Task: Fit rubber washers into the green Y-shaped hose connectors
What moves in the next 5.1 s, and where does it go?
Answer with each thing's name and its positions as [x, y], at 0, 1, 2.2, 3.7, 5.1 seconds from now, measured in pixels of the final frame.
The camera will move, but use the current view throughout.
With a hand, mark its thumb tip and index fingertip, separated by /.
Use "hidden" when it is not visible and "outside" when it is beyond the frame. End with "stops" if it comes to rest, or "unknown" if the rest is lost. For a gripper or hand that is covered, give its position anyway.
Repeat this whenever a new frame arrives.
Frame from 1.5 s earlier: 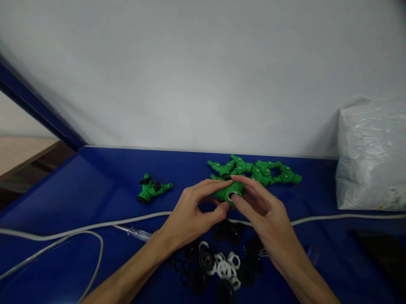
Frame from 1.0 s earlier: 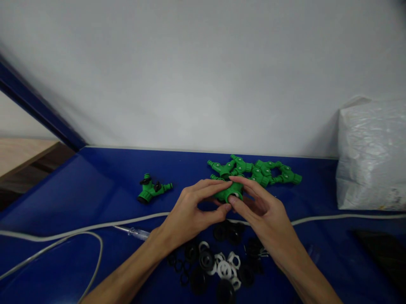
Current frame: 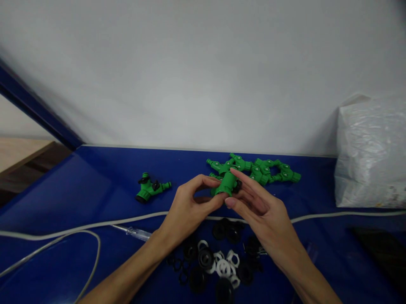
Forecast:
green Y-shaped hose connector with black valve knobs: [228, 182] [227, 183] [202, 177] [211, 190] [209, 193]
large white rubber washer: [222, 195] [222, 194] [202, 169] hidden hidden
black threaded adapter ring: hidden hidden [231, 181] [221, 188] [217, 190]
left hand: [227, 194]/[222, 191] [226, 192]/[227, 185] [197, 162]/[211, 166] [215, 177]/[222, 179] [214, 178]/[221, 181]
right hand: [226, 197]/[228, 170] [229, 192]/[230, 173] [236, 191]/[232, 174] [226, 197]/[217, 178] [238, 201]/[211, 188]

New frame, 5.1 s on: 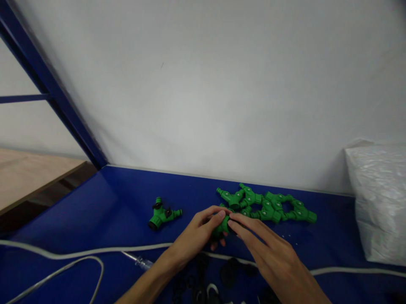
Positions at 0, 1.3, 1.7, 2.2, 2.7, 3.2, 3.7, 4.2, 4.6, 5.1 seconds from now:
green Y-shaped hose connector with black valve knobs: [221, 226] [214, 224] [206, 222] [204, 227] [207, 227] [207, 228] [209, 226] [206, 231] [208, 225] [212, 225]
black threaded adapter ring: [230, 225] [225, 221] [220, 216] [216, 225] [219, 225] [220, 229] [219, 228] [219, 233] [219, 226] [221, 224]
left hand: [228, 211]/[233, 214] [221, 206]/[229, 209] [214, 203]/[225, 209] [215, 209]/[226, 213] [217, 211]/[228, 213] [217, 214]/[228, 215] [219, 211]/[229, 213] [220, 217]/[230, 218] [218, 210]/[227, 211] [218, 207]/[226, 208]
right hand: [252, 240]/[225, 223] [222, 224]/[223, 222] [238, 221]/[231, 217] [226, 229]/[210, 211] [222, 235]/[209, 215] [221, 235]/[210, 215] [216, 231]/[218, 226] [220, 238]/[212, 223] [215, 232]/[216, 223] [217, 228]/[222, 225]

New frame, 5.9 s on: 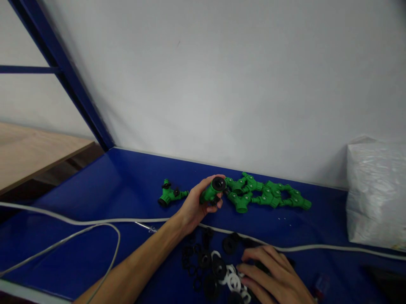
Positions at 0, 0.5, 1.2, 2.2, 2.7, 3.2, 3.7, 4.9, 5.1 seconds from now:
green Y-shaped hose connector with black valve knobs: [211, 193] [214, 194] [221, 199] [223, 206] [223, 205] [224, 199] [225, 196] [229, 199] [230, 197]
black threaded adapter ring: [218, 184] [222, 185] [230, 193] [233, 203] [233, 202] [234, 200] [231, 198] stops
small white rubber washer: hidden [250, 234] [233, 193] [235, 203] [236, 201] [235, 201] [231, 198] stops
left hand: [215, 176]/[225, 179] [217, 176]/[229, 181] [226, 187]/[229, 189] [231, 194]/[232, 194] [232, 194]/[233, 195] [236, 204]/[233, 194] [230, 198]/[231, 190] [228, 200]/[240, 190] [232, 199]/[239, 189]
right hand: [248, 274]/[239, 274] [252, 229]/[248, 236] [237, 199]/[233, 198] [241, 202]/[235, 206] [242, 202]/[233, 205] [242, 197]/[245, 193] [237, 198]/[230, 186] [234, 200]/[231, 187] [237, 199]/[232, 184]

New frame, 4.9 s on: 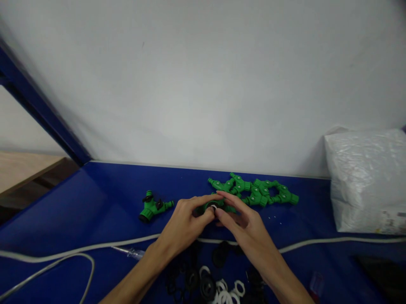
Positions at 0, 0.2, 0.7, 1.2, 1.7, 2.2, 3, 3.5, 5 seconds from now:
black threaded adapter ring: [214, 209] [215, 207] [215, 207] [214, 206] [222, 203] [225, 206] [219, 201] [215, 204] [218, 202]
small white rubber washer: [214, 208] [215, 207] [216, 207] [214, 206] [222, 203] [221, 202] [219, 201] hidden [218, 202]
left hand: [213, 208]/[225, 196] [217, 208]/[224, 195] [220, 207]/[225, 193] [218, 206]/[226, 195] [221, 209]/[223, 194] [224, 216]/[227, 199] [219, 206]/[222, 193] stops
right hand: [217, 209]/[216, 193] [220, 207]/[217, 190] [220, 209]/[219, 191] [219, 207]/[219, 192] [225, 202]/[223, 188] [223, 206]/[222, 193] [222, 206]/[220, 190] [217, 209]/[219, 193] [223, 205]/[219, 191]

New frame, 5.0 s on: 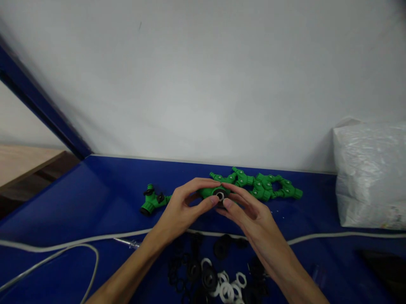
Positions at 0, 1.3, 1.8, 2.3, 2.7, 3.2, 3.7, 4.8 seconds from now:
green Y-shaped hose connector with black valve knobs: [214, 194] [217, 199] [216, 203] [216, 204] [217, 199] [224, 200] [227, 194] [232, 186]
black threaded adapter ring: [220, 196] [226, 196] [227, 201] [227, 203] [224, 195] [220, 197] [218, 208] [218, 194]
left hand: [219, 197]/[222, 187] [223, 206]/[228, 188] [220, 210]/[226, 195] [221, 211]/[225, 197] [220, 205]/[223, 191] [216, 199]/[221, 190] [219, 210]/[216, 202] [220, 193]/[222, 183]
right hand: [225, 198]/[221, 184] [229, 198]/[223, 179] [225, 199]/[220, 182] [224, 199]/[218, 183] [223, 204]/[219, 180] [222, 207]/[219, 179] [224, 212]/[216, 187] [222, 204]/[223, 187]

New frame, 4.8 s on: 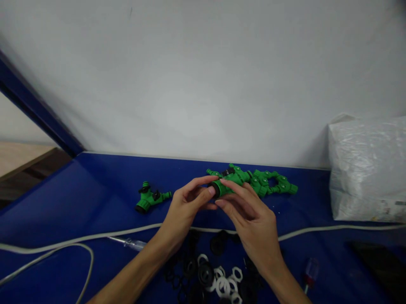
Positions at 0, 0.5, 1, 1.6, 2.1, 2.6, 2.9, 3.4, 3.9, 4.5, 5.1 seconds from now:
green Y-shaped hose connector with black valve knobs: [228, 182] [229, 182] [227, 182] [210, 198] [161, 192] [159, 188] stops
black threaded adapter ring: [214, 190] [214, 190] [227, 189] [214, 212] [173, 195] [168, 191] stops
plain green Y-shaped hose connector: hidden hidden hidden hidden [222, 191] [233, 197] [226, 194] [222, 192] [217, 201] [203, 189] [207, 197]
left hand: [216, 189]/[218, 179] [215, 189]/[217, 178] [211, 185]/[207, 169] [209, 213]/[203, 194] [170, 196]/[161, 191] [234, 213]/[234, 195] [223, 207]/[224, 189] [231, 216]/[229, 186] [225, 195]/[225, 188] [200, 171]/[215, 172] [206, 177]/[219, 178]
right hand: [218, 200]/[219, 183] [222, 198]/[220, 181] [237, 186]/[236, 166] [224, 190]/[222, 173] [230, 186]/[221, 179] [253, 176]/[244, 176] [248, 178]/[236, 179] [227, 188]/[226, 178] [226, 196]/[226, 187] [226, 241]/[210, 234] [228, 188]/[229, 178]

